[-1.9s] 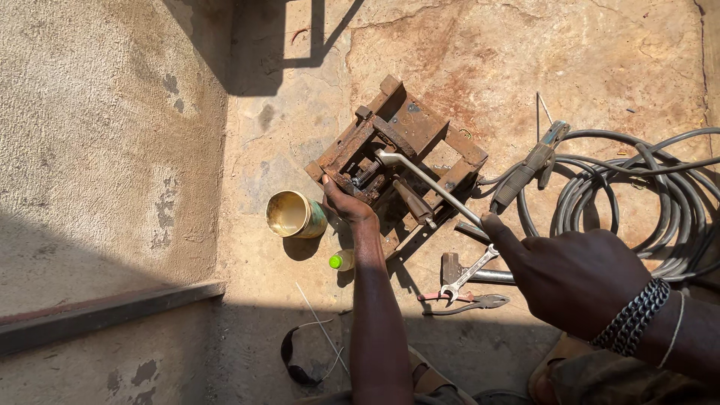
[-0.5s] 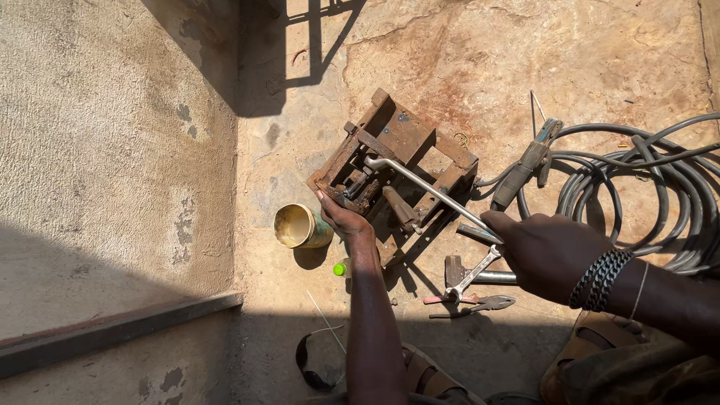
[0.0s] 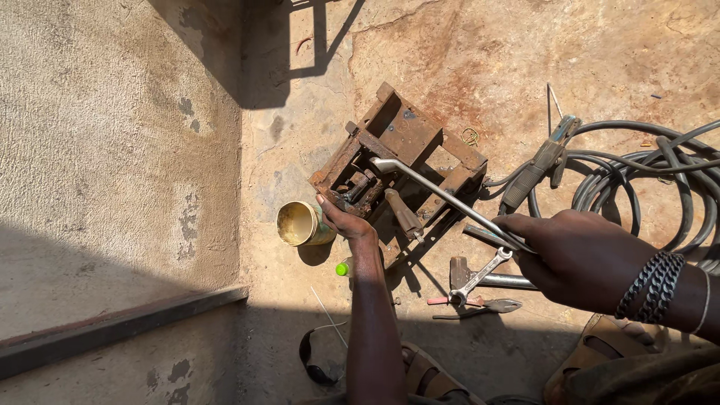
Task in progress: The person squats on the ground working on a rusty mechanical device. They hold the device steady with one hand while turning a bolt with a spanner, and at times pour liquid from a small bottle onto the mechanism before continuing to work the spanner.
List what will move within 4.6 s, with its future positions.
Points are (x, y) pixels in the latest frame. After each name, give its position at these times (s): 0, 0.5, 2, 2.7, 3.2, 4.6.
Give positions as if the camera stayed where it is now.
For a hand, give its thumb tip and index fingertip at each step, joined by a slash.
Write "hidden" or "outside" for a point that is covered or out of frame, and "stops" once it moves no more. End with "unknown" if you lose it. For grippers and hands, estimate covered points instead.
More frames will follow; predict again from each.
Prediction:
long silver ring spanner: (452, 200) (445, 156) hidden (334, 126) (388, 176) (421, 197)
rusty metal mechanical device: (398, 173) (392, 170) (384, 174) (391, 168) (384, 176) (387, 186)
left hand: (316, 199)/(326, 181) (331, 178)/(342, 174) (337, 177)/(367, 169) (345, 178)/(363, 177) (335, 179)/(367, 190) (340, 244)/(326, 251)
right hand: (518, 261)/(495, 222) (506, 103)/(507, 112) unknown

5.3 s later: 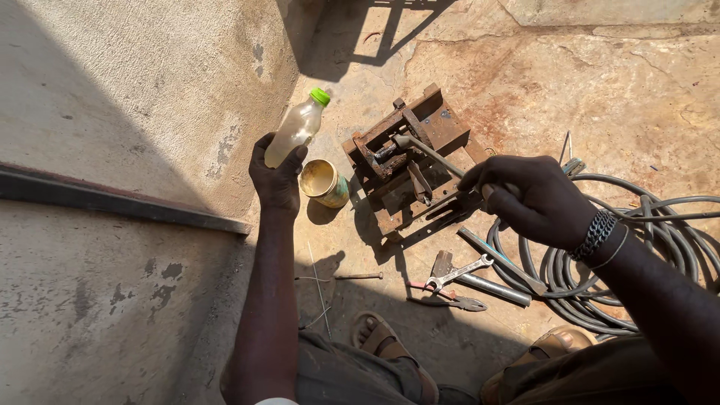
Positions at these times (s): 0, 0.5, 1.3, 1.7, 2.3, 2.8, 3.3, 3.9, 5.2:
long silver ring spanner: (444, 163) (440, 155) (440, 155) (440, 157) (443, 159) (442, 159) (443, 158) (445, 159) (459, 156)
small plastic bottle with green cap: (295, 130) (340, 101) (372, 77) (375, 79) (355, 82) (356, 84) (358, 83) (316, 189) hidden
left hand: (303, 151)/(279, 134) (350, 93)/(329, 75) (393, 78)/(372, 45) (395, 82)/(373, 51) (375, 77)/(350, 50) (377, 78)/(352, 50) (376, 78)/(353, 51) (296, 182)/(317, 169) (331, 175)/(333, 175)
right hand: (489, 188)/(470, 189) (498, 175)/(480, 177) (493, 173)/(474, 173) (492, 174)/(473, 175) (492, 173)/(472, 175) (492, 174)/(471, 175) (492, 173)/(471, 174) (500, 179)/(482, 180) (518, 181)/(512, 170)

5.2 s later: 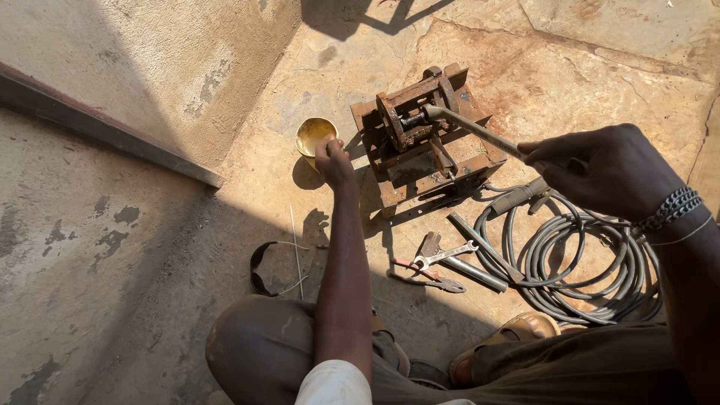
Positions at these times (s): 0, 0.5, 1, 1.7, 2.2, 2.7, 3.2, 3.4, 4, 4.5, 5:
long silver ring spanner: (489, 137) (490, 135) (485, 143) (476, 150) (480, 140) (503, 112) (467, 70) (466, 65) (472, 64) stops
left hand: (330, 137)/(329, 138) (387, 86)/(376, 88) (383, 91)/(383, 91) (387, 82)/(369, 76) (392, 112)/(389, 109) (398, 103)/(394, 103) (406, 109)/(396, 110) (405, 113)/(395, 112) (403, 112)/(390, 113) (400, 110)/(387, 109) (397, 104)/(391, 122)
right hand: (546, 170)/(538, 160) (527, 164)/(518, 148) (524, 183)/(519, 163) (511, 209)/(508, 181) (514, 191)/(514, 184) (551, 127)/(553, 131) (514, 40)/(533, 29) (503, 38)/(522, 23) (505, 46)/(519, 41) stops

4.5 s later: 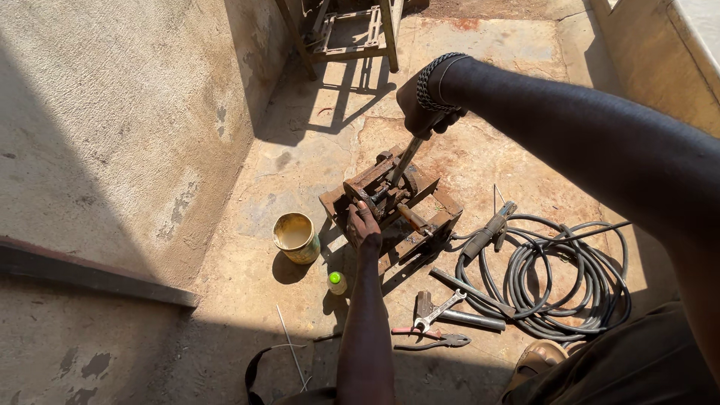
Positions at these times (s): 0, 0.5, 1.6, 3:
long silver ring spanner: (411, 152) (412, 151) (421, 155) (443, 190)
left hand: (360, 193)/(346, 196) (356, 189)/(352, 206) (347, 189)/(345, 203) (327, 192)/(336, 213)
right hand: (428, 134)/(439, 132) (431, 134)/(442, 131) (448, 142)/(461, 139) (472, 200)/(483, 202)

